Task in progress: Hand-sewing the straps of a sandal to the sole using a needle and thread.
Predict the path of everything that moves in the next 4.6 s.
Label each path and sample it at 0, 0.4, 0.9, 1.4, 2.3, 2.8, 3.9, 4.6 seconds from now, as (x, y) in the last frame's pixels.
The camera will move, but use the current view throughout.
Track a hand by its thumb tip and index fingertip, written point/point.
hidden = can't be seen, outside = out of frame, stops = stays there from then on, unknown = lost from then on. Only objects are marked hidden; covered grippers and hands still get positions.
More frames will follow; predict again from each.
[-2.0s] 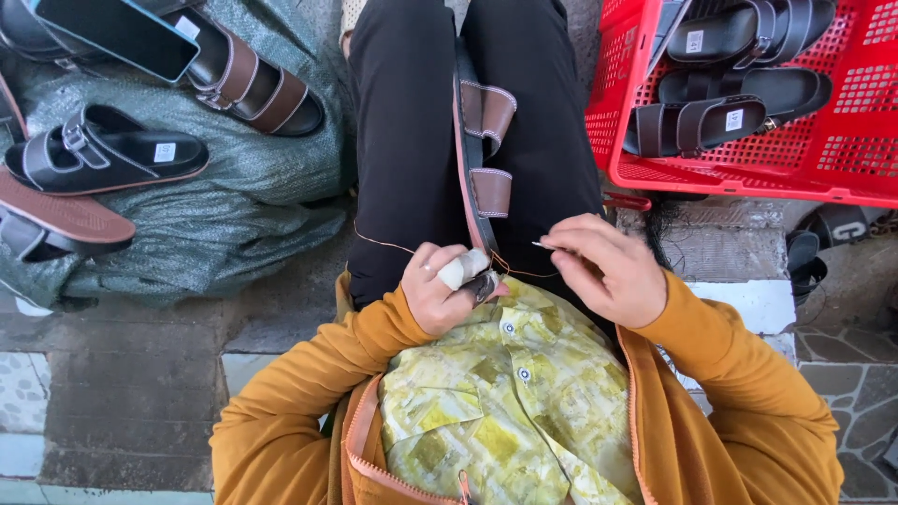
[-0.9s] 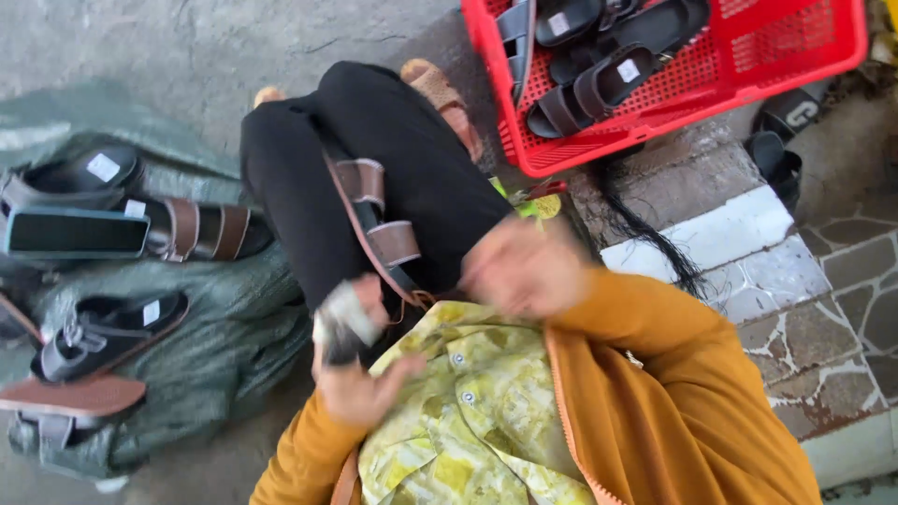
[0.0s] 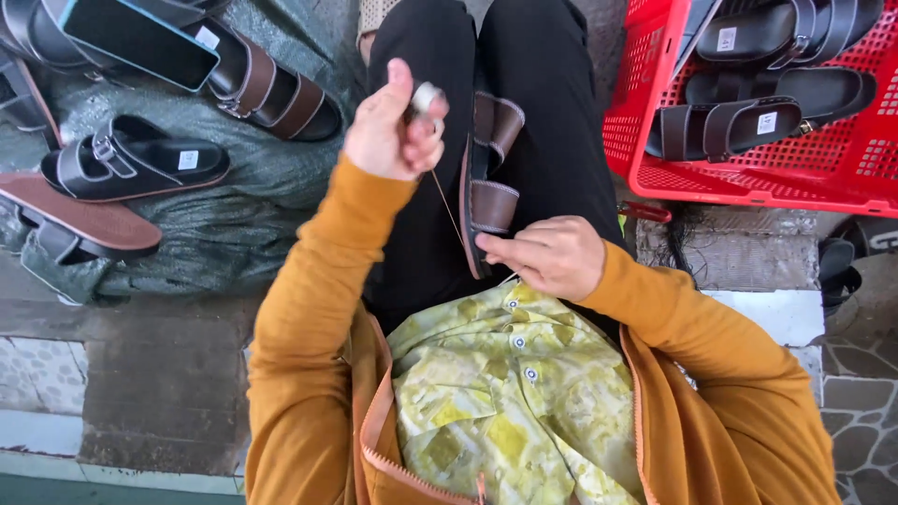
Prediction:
brown sewing thread: (449, 210) (407, 218) (421, 228) (374, 290) (406, 280) (389, 274) (408, 233) (391, 276)
wooden-handled sewing awl: hidden (536, 244) hidden hidden (521, 279) (516, 283) (530, 260) (497, 259)
left hand: (388, 59)/(437, 110) (479, 275)/(454, 214) (509, 279)/(491, 247) (475, 315)/(485, 299) (497, 325)/(483, 322) (471, 272)/(455, 265) (496, 280)/(475, 227) (494, 273)/(487, 244)
right hand: (497, 258)/(477, 243) (531, 252)/(502, 248) (516, 268)/(510, 263) (516, 282)/(511, 262) (547, 291)/(528, 281) (529, 283)/(517, 265) (533, 266)/(504, 258) (515, 275)/(509, 256)

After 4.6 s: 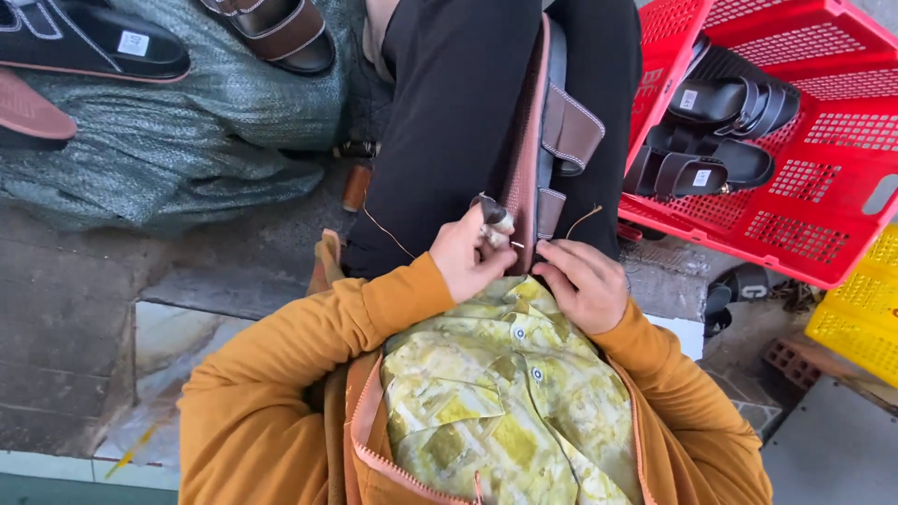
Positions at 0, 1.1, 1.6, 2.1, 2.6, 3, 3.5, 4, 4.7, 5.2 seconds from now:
brown two-strap sandal: (547, 143) (563, 148) (562, 144) (561, 148) (561, 141) (551, 146) (561, 138) (562, 147) (572, 142) (568, 152)
brown sewing thread: (400, 244) (448, 241) (498, 248) (528, 203) (492, 217) (441, 202) (398, 243) (439, 231) (542, 262) (519, 246)
wooden-handled sewing awl: (525, 247) (555, 262) hidden hidden hidden hidden (550, 249) (580, 256) (559, 261) (569, 255)
left hand: (512, 261)/(512, 230) (543, 285)/(520, 285) (508, 278)/(464, 254) (545, 88)/(552, 117) (521, 231)/(515, 162) (532, 259)/(512, 212) (510, 252)/(506, 228) (532, 274)/(522, 275) (542, 282)/(525, 285) (518, 233)/(520, 250)
right hand: (539, 266)/(541, 246) (581, 267)/(564, 256) (604, 280)/(594, 239) (549, 247)/(547, 223) (575, 250)/(547, 232) (545, 255)/(533, 243) (566, 256)/(552, 239) (587, 262)/(571, 255) (598, 269)/(586, 257) (575, 278)/(557, 256)

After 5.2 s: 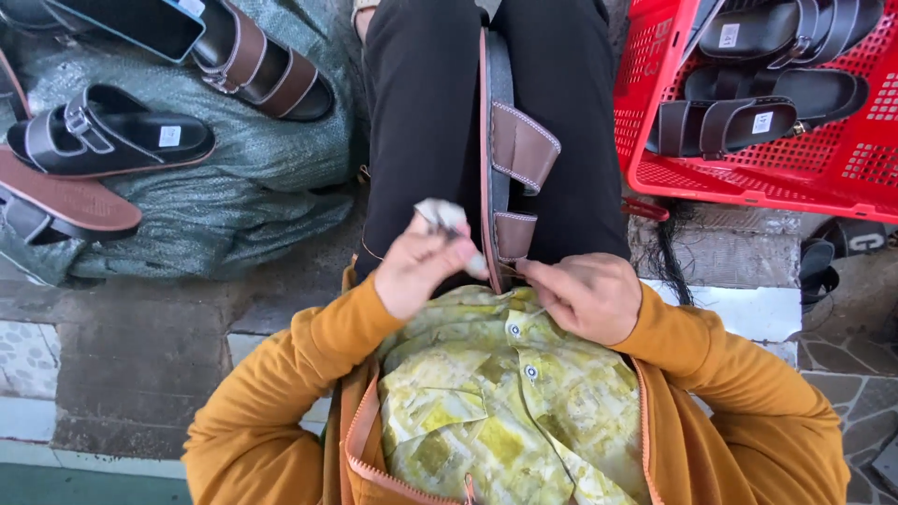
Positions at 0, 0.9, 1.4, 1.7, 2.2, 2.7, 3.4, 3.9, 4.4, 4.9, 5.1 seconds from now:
brown two-strap sandal: (507, 161) (501, 153) (498, 152) (500, 151) (503, 146) (498, 139) (505, 149) (512, 160) (500, 163) (494, 160) (493, 155)
brown sewing thread: (477, 261) (411, 200) (405, 205) (403, 209) (392, 249) (413, 249) (516, 269) (512, 261) (461, 247) (469, 261) (469, 252)
wooden-handled sewing awl: (532, 261) (545, 248) hidden hidden hidden (593, 243) (569, 274) (563, 274) (557, 274) (551, 274) (548, 268)
left hand: (471, 249)/(481, 263) (497, 265)/(477, 201) (507, 272)/(481, 220) (504, 278)/(474, 228) (489, 261)/(487, 237) (512, 256)/(492, 256) (528, 281)/(505, 266) (523, 308)/(495, 244) (421, 223)/(426, 255) (483, 286)/(451, 256) (483, 282)/(432, 261)
right hand: (543, 284)/(519, 264) (542, 257)/(510, 242) (539, 267)/(513, 251) (518, 256)/(511, 253) (519, 263)/(518, 243) (590, 278)/(545, 246) (544, 274)/(540, 280) (563, 270)/(550, 267) (538, 285)/(528, 283) (523, 270)/(514, 271) (525, 266)/(514, 267)

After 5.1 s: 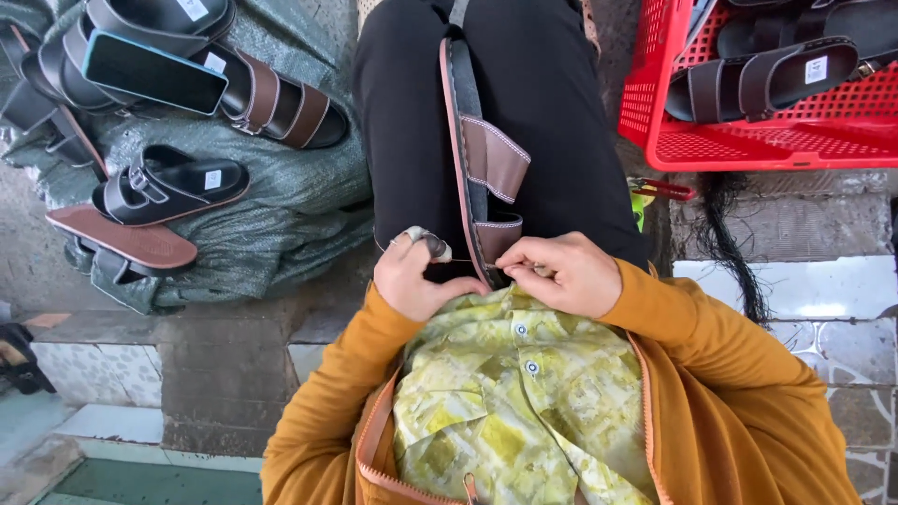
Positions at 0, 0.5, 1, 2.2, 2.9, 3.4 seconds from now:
brown sewing thread: (460, 260) (478, 250) (390, 226) (366, 241) (383, 268) (382, 269)
wooden-handled sewing awl: (539, 269) hidden hidden hidden (566, 264) (568, 268)
red thread snips: (662, 188) (646, 186) (686, 183) (504, 260) (527, 252) (528, 259)
left hand: (480, 287)/(428, 272) (524, 271)/(504, 253) (477, 250)/(465, 242) (448, 244)/(452, 253) (482, 285)/(465, 255) (494, 281)/(471, 264)
right hand: (515, 269)/(504, 271) (650, 197)/(667, 183) (692, 213)/(696, 171) (506, 265)/(503, 247) (523, 261)/(520, 238) (518, 273)/(517, 242)

